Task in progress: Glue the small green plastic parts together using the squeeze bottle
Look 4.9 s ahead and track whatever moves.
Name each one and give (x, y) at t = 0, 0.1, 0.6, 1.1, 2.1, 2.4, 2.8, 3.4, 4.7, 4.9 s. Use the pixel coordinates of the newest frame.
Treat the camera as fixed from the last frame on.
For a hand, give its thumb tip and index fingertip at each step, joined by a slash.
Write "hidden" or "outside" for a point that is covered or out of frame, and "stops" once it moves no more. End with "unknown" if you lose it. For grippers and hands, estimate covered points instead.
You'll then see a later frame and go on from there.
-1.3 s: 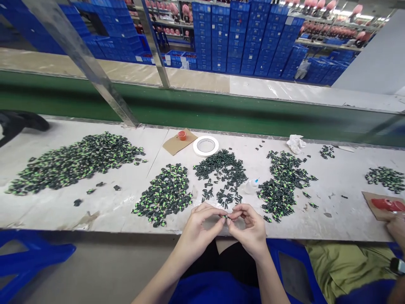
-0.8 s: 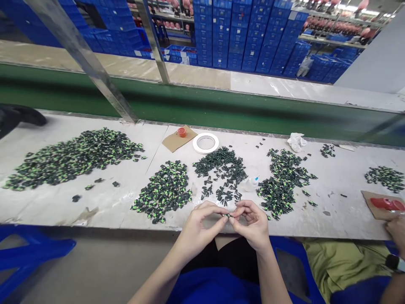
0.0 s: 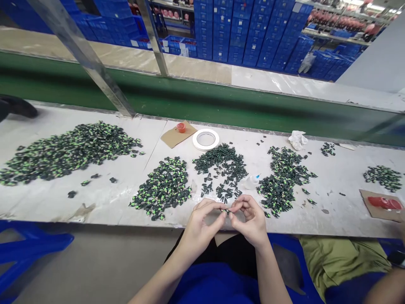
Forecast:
squeeze glue bottle with blue tip: (251, 182) (251, 182) (251, 182) (251, 182) (251, 182) (251, 182) (251, 182) (259, 188) (239, 200) (237, 200)
left hand: (224, 212)/(229, 209) (225, 211)/(229, 209) (227, 212)/(233, 210) (217, 209)/(220, 202) (207, 210)/(210, 204) (204, 211)/(207, 204) (181, 185)/(184, 181) (184, 171)/(191, 173) (211, 201)/(214, 200) (210, 200)/(213, 200)
right hand: (228, 214)/(235, 202) (227, 213)/(234, 200) (228, 217)/(231, 207) (269, 207)/(278, 191) (268, 180)/(269, 170) (264, 182)/(261, 180) (247, 192)/(257, 179) (253, 192)/(258, 191) (241, 199)/(243, 202) (239, 200)/(242, 203)

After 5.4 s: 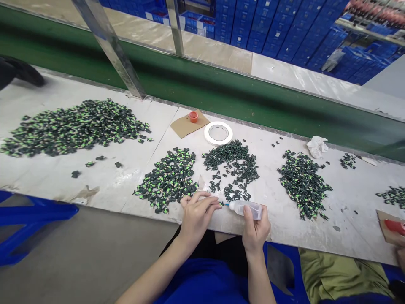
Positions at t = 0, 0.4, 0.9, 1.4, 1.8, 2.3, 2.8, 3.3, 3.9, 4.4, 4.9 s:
squeeze glue bottle with blue tip: (247, 209) (247, 209) (247, 210) (270, 211) (275, 195) stops
black and green plastic part: (221, 203) (221, 204) (221, 203) (221, 203) (222, 203) (227, 206) (230, 212) (232, 211) (238, 216) (239, 219) (241, 218)
small dark green plastic piece: hidden hidden hidden hidden hidden (242, 205) (246, 212) (235, 209) (239, 215) stops
left hand: (216, 200)/(219, 204) (217, 199)/(219, 205) (218, 200)/(219, 205) (217, 201)/(219, 203) (218, 202)/(220, 205) (223, 206)/(223, 206) (229, 213)/(231, 210) (228, 210)/(233, 209) (236, 219)/(240, 216) (236, 220)/(241, 221) (238, 220)/(244, 218)
right hand: (248, 206)/(248, 209) (248, 205)/(248, 212) (248, 206)/(248, 213) (270, 209)/(271, 209) (265, 194)/(284, 195) (243, 204)/(240, 206) (249, 214)/(242, 209) (238, 215)/(233, 211) (241, 221)/(246, 207) (241, 222)/(245, 215) (243, 221)/(245, 211)

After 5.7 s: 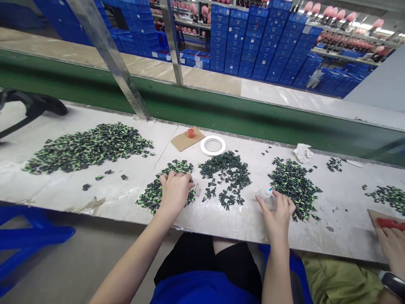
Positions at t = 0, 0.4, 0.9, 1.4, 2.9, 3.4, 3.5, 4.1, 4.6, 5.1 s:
squeeze glue bottle with blue tip: (266, 196) (254, 217) (272, 220) (250, 213) (244, 209) (267, 207) (267, 198) (256, 195) stops
left hand: (191, 181)/(192, 185) (200, 186)/(202, 189) (216, 215)/(221, 218) (217, 212)/(218, 212) (218, 211)/(216, 213) (217, 212)/(217, 211) (212, 210)/(213, 208) (201, 199)/(203, 200) (218, 211)/(221, 208) (218, 211)/(223, 211)
right hand: (259, 197)/(268, 192) (246, 219)/(252, 213) (265, 221)/(264, 213) (246, 209)/(243, 212) (242, 205)/(240, 210) (264, 205)/(268, 207) (262, 202)/(273, 206) (253, 210)/(265, 209) (226, 211)/(224, 211) (226, 213)/(224, 213)

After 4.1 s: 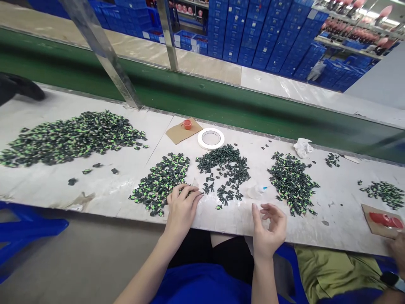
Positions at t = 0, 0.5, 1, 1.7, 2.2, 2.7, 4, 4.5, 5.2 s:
squeeze glue bottle with blue tip: (257, 192) (257, 192) (257, 192) (257, 192) (257, 192) (257, 192) (260, 210) (245, 207) (243, 206)
black and green plastic part: (219, 207) (220, 206) (222, 207) (229, 215) (230, 218) (230, 224) hidden hidden hidden
small dark green plastic piece: hidden (224, 204) (225, 205) (230, 215) (231, 218) (232, 224) hidden hidden hidden
left hand: (199, 194)/(201, 195) (216, 206)/(220, 203) (216, 207)/(221, 207) (226, 216)/(225, 207) (226, 220)/(224, 210) (225, 223)/(225, 216) (211, 207)/(225, 206) (215, 208)/(219, 204) (216, 208)/(219, 195)
right hand: (252, 206)/(264, 204) (225, 206)/(222, 206) (225, 208)/(222, 208) (231, 218)/(234, 203) (232, 222)/(235, 205) (233, 226)/(235, 210) (257, 209)/(256, 205) (245, 202)/(242, 209) (243, 201)/(242, 210)

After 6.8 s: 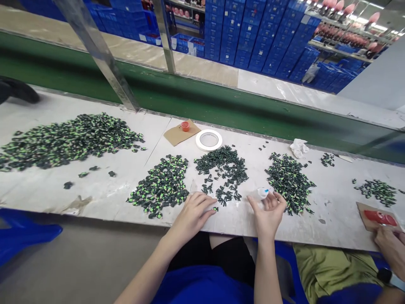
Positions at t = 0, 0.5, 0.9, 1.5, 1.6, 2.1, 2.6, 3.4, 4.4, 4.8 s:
squeeze glue bottle with blue tip: (259, 195) (258, 195) (258, 195) (258, 195) (258, 195) (258, 195) (258, 195) (258, 195) (263, 199) (268, 210)
black and green plastic part: (215, 209) (217, 209) (223, 206) (223, 207) (224, 207) (228, 210) (229, 209) (231, 215) hidden hidden
small dark green plastic piece: hidden (238, 199) (226, 206) (225, 207) (226, 207) (230, 209) (230, 209) (233, 215) hidden hidden
left hand: (214, 210)/(218, 203) (213, 208)/(218, 209) (218, 207)/(223, 206) (220, 209)/(226, 210) (222, 210)/(227, 210) (225, 212)/(229, 210) (227, 212)/(229, 209) (228, 216)/(230, 212) (199, 194)/(205, 193) (201, 199)/(208, 199)
right hand: (251, 197)/(273, 195) (239, 201)/(236, 200) (228, 211)/(227, 210) (226, 212)/(225, 211) (227, 213)/(226, 212) (231, 215)/(234, 202) (232, 215)/(232, 205) (235, 219)/(234, 213) (252, 201)/(261, 200) (264, 209)/(264, 205)

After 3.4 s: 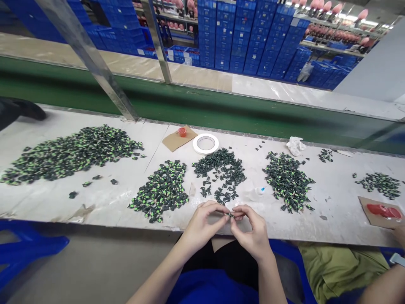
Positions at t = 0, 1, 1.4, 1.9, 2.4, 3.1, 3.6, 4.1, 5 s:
squeeze glue bottle with blue tip: (256, 193) (261, 197) (266, 208) (247, 211) (239, 210) (240, 210) (240, 209) (251, 209) (256, 193)
black and green plastic part: hidden hidden (205, 200) (217, 207) stops
black and green plastic part: hidden hidden (204, 207) (210, 216) stops
left hand: (227, 215)/(229, 212) (198, 196)/(204, 195) (201, 200)/(207, 201) (213, 206)/(216, 206) stops
right hand: (234, 219)/(232, 212) (251, 200)/(261, 199) (263, 207)/(263, 204) (243, 208)/(244, 211) (236, 206)/(238, 212) (237, 206)/(240, 214) (238, 204)/(241, 214) (249, 205)/(249, 208) (225, 208)/(223, 204)

